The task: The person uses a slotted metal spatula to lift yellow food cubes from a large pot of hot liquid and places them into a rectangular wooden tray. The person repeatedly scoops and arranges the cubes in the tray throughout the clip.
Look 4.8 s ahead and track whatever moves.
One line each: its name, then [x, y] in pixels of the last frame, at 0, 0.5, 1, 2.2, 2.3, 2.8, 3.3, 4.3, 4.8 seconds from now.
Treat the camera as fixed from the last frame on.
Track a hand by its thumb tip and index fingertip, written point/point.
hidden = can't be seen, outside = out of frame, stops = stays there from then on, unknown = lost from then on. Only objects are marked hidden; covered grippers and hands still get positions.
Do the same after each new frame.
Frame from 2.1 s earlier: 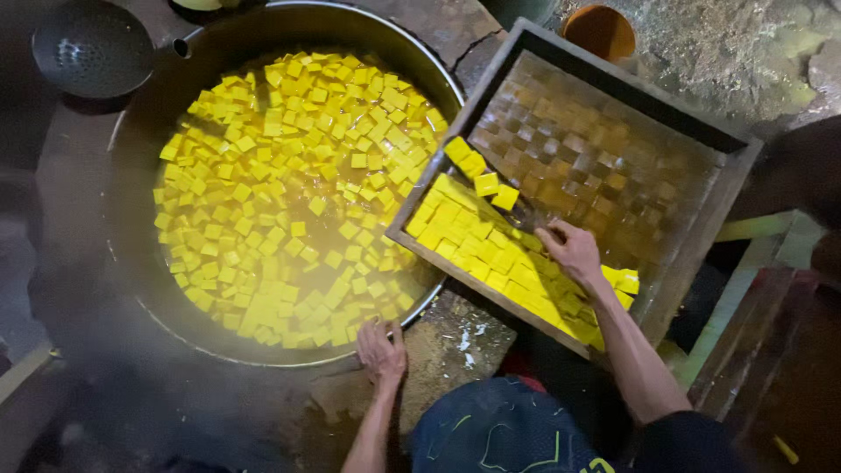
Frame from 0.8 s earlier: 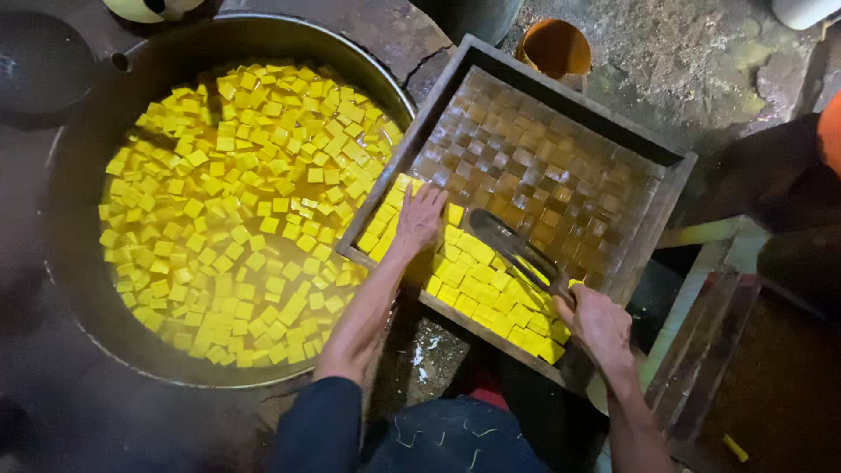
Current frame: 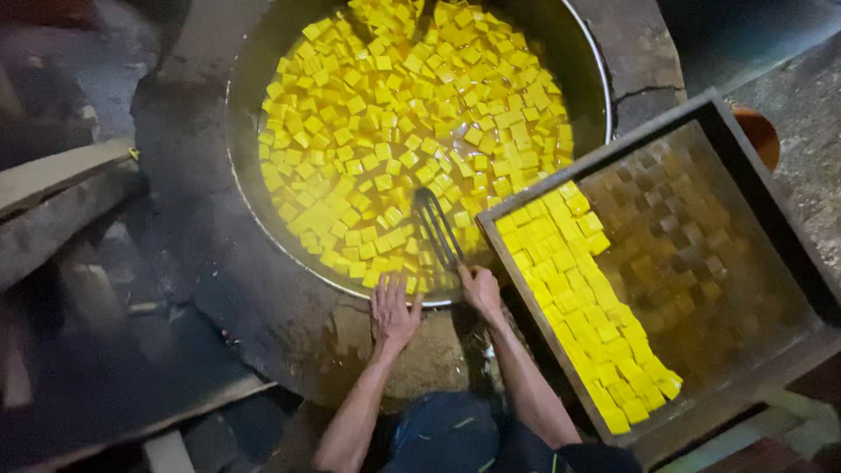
slotted metal spatula: [442, 236] [422, 181] [392, 177] [424, 177] [420, 189] [398, 185] [452, 179] [695, 373] [642, 306]
scoop of yellow food cubes: hidden [398, 156] [369, 153] [420, 144] [417, 175] [388, 170] [441, 158] [614, 298] hidden
left hand: [421, 295]/[404, 274] [420, 299]/[402, 282] [417, 298]/[399, 283] [419, 300]/[401, 283] [420, 300]/[402, 285] [419, 298]/[399, 282] [418, 301]/[394, 285] [464, 336]/[458, 321] [442, 310]/[432, 297]
right hand: [457, 261]/[464, 270] [435, 203]/[444, 200] [404, 193]/[413, 199] [430, 212]/[431, 215] [432, 226]/[437, 229] [409, 208]/[415, 216] [489, 243]/[487, 239] [711, 431]/[723, 436] [670, 398]/[675, 388]

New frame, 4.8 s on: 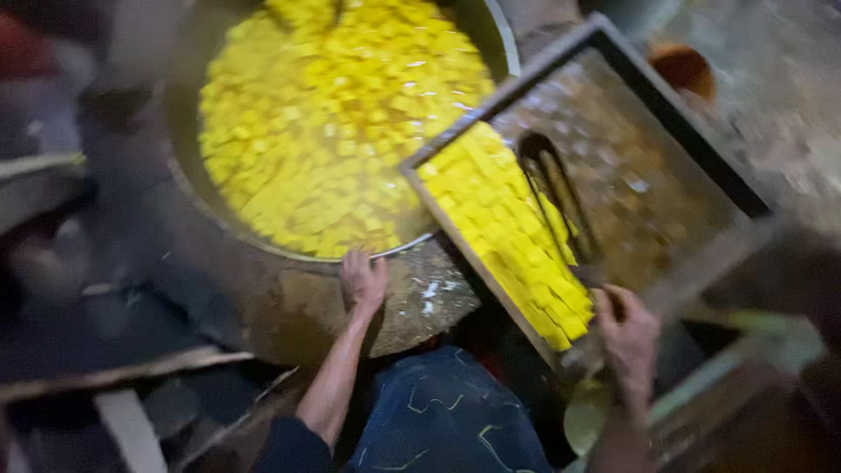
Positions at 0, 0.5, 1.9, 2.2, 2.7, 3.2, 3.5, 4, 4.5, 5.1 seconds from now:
slotted metal spatula: [559, 213] [379, 203] [333, 124] [353, 165] [321, 152] [434, 170] [610, 270] [661, 295] [677, 321] [686, 296]
scoop of yellow food cubes: hidden hidden [324, 101] [352, 159] [310, 139] [420, 146] [600, 249] [600, 268] [597, 269] [593, 272]
left hand: [382, 255]/[372, 244] [368, 245]/[353, 235] [372, 255]/[356, 247] [372, 255]/[357, 247] [374, 256]/[357, 245] [371, 260]/[356, 252] [370, 264]/[359, 250] [482, 265]/[478, 246] [617, 268]/[631, 248] [609, 322]/[619, 279]
right hand: [594, 293]/[602, 285] [389, 219]/[409, 226] [350, 151]/[357, 159] [375, 194]/[383, 203] [336, 167]/[346, 176] [477, 231]/[477, 228] [645, 336]/[652, 333] [689, 355]/[711, 359] [715, 385]/[737, 388] [700, 363]/[721, 371]

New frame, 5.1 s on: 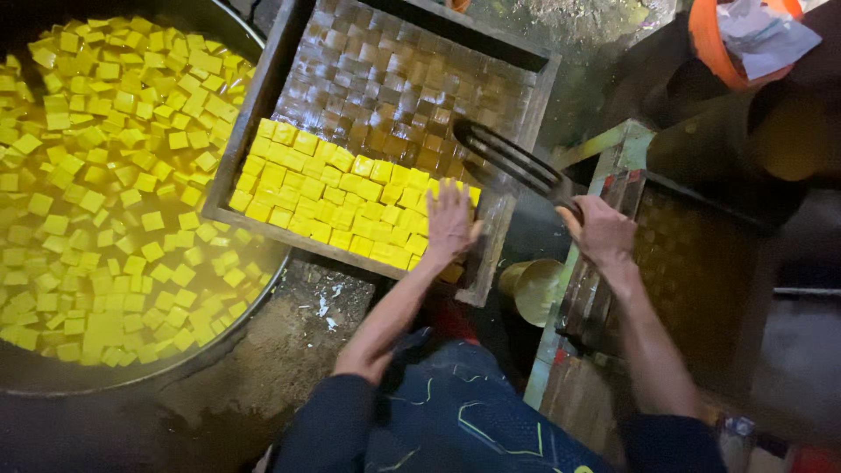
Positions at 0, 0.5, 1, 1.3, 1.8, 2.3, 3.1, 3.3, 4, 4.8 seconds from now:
slotted metal spatula: [518, 163] [330, 158] [215, 235] [154, 218] [171, 205] [208, 251] [149, 172] [302, 125] [355, 112] [403, 125]
scoop of yellow food cubes: hidden hidden hidden [137, 198] [145, 182] [206, 250] [142, 160] [291, 113] [306, 118] [309, 116]
left hand: [480, 221]/[464, 181] [323, 265]/[307, 250] [227, 295]/[200, 293] [238, 302]/[210, 301] [240, 303]/[219, 304] [243, 303]/[225, 304] [243, 310]/[224, 312] [231, 309]/[216, 305] [295, 167]/[283, 153] [316, 117]/[324, 107]
right hand: [555, 211]/[573, 206] [383, 211]/[385, 215] [240, 244]/[265, 245] [166, 228]/[183, 240] [208, 235]/[219, 236] [233, 260]/[254, 261] [226, 207]/[232, 213] [359, 164]/[366, 161] [398, 157]/[408, 145] [440, 165]/[454, 156]

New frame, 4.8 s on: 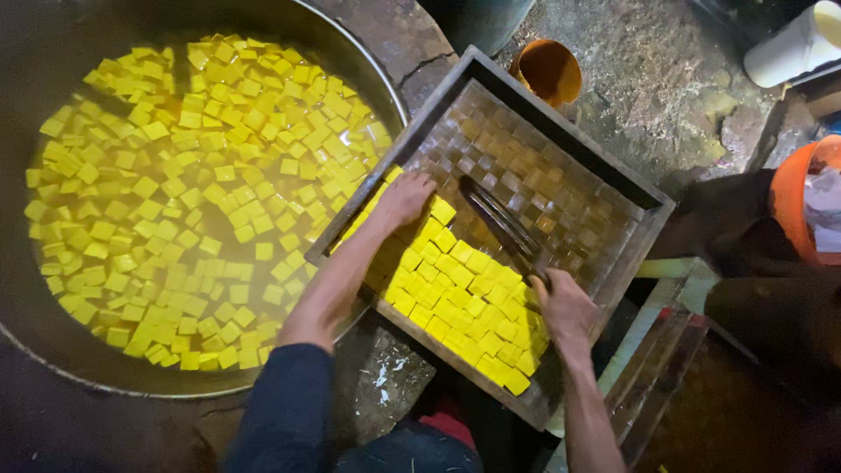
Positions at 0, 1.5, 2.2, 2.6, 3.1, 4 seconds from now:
slotted metal spatula: [505, 229] [227, 248] [262, 255] [280, 276] [207, 191] [510, 249]
scoop of yellow food cubes: hidden hidden [252, 248] [268, 264] [188, 165] [486, 226]
left hand: [424, 196]/[433, 187] [280, 354]/[257, 345] [278, 358]/[258, 349] [277, 359]/[255, 349] [279, 361]/[261, 354] [341, 310]/[330, 297]
right hand: [532, 279]/[546, 274] [242, 268]/[265, 265] [301, 290]/[314, 290] [290, 296]/[307, 308] [237, 235]/[247, 236] [552, 291]/[562, 286]

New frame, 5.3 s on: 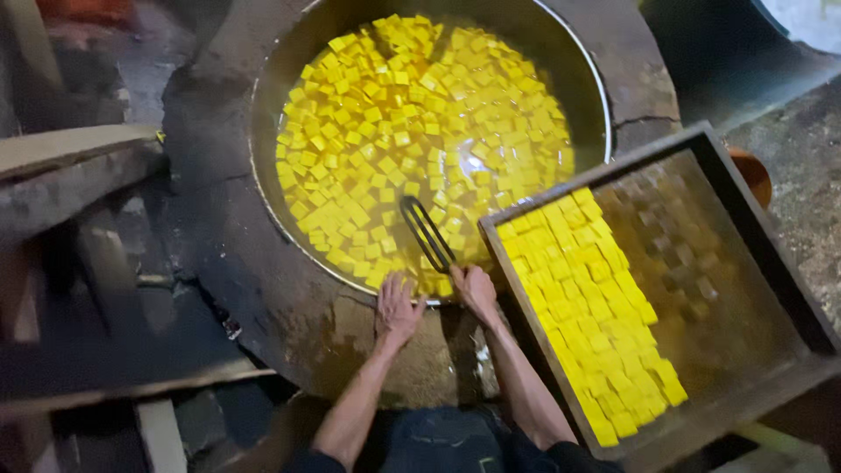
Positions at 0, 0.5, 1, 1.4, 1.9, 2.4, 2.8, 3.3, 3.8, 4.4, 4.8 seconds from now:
slotted metal spatula: [431, 239] [400, 187] [426, 209] [434, 194] [475, 170] [695, 389] [709, 396] [753, 466] [722, 363] [436, 241] [398, 184]
scoop of yellow food cubes: hidden [385, 169] [424, 202] [432, 181] [470, 154] [690, 373] [677, 378] [665, 376] hidden hidden hidden
left hand: [427, 291]/[408, 273] [426, 301]/[410, 286] [428, 302]/[412, 289] [426, 302]/[410, 289] [421, 300]/[404, 284] [445, 304]/[441, 291] [572, 345]/[570, 331] [680, 386]/[702, 379] [492, 317]/[491, 298] [417, 289]/[400, 273] [418, 297]/[404, 285]
right hand: [450, 265]/[460, 273] [409, 209]/[419, 218] [440, 245]/[442, 253] [439, 220]/[444, 229] [502, 240]/[495, 242] [731, 463]/[735, 463] [734, 467]/[752, 471] outside [729, 453]/[739, 453] [439, 255]/[454, 262] [403, 200]/[413, 208]

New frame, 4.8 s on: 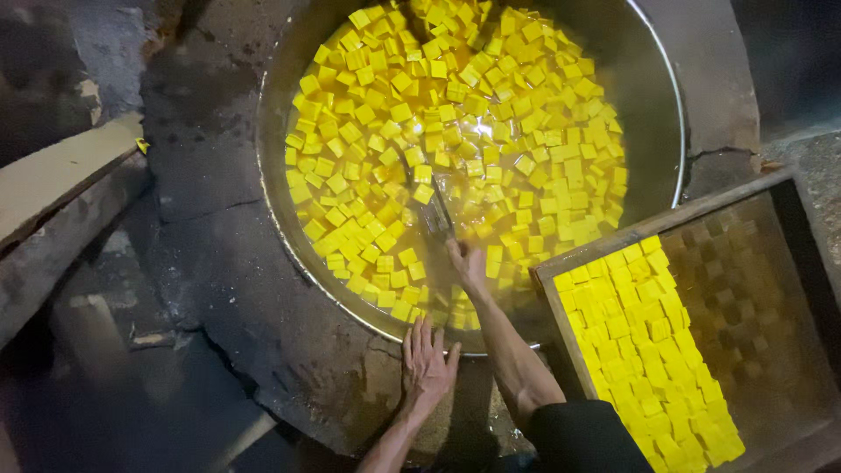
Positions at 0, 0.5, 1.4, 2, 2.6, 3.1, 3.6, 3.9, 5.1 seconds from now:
slotted metal spatula: [435, 210] [478, 260] [662, 290] [706, 313] [731, 328] [643, 244] [472, 259] [454, 226] [447, 207]
scoop of yellow food cubes: [423, 185] [475, 247] [665, 266] [683, 291] [669, 276] hidden hidden hidden hidden
scoop of yellow food cubes: hidden hidden hidden hidden hidden hidden hidden [426, 208] [443, 193]
left hand: [456, 346]/[438, 327] [459, 348]/[441, 327] [441, 344]/[427, 332] [623, 315]/[624, 299] [674, 319]/[678, 292] [439, 327]/[426, 306] [445, 328]/[421, 306] [444, 334]/[422, 308] [444, 337]/[422, 320]
right hand: [442, 232]/[450, 237] [488, 297]/[488, 306] [682, 363]/[672, 359] [714, 378]/[721, 374] [727, 389]/[736, 394] [635, 326]/[628, 323] [487, 285]/[498, 284] [473, 248]/[484, 246] [450, 226]/[457, 236]

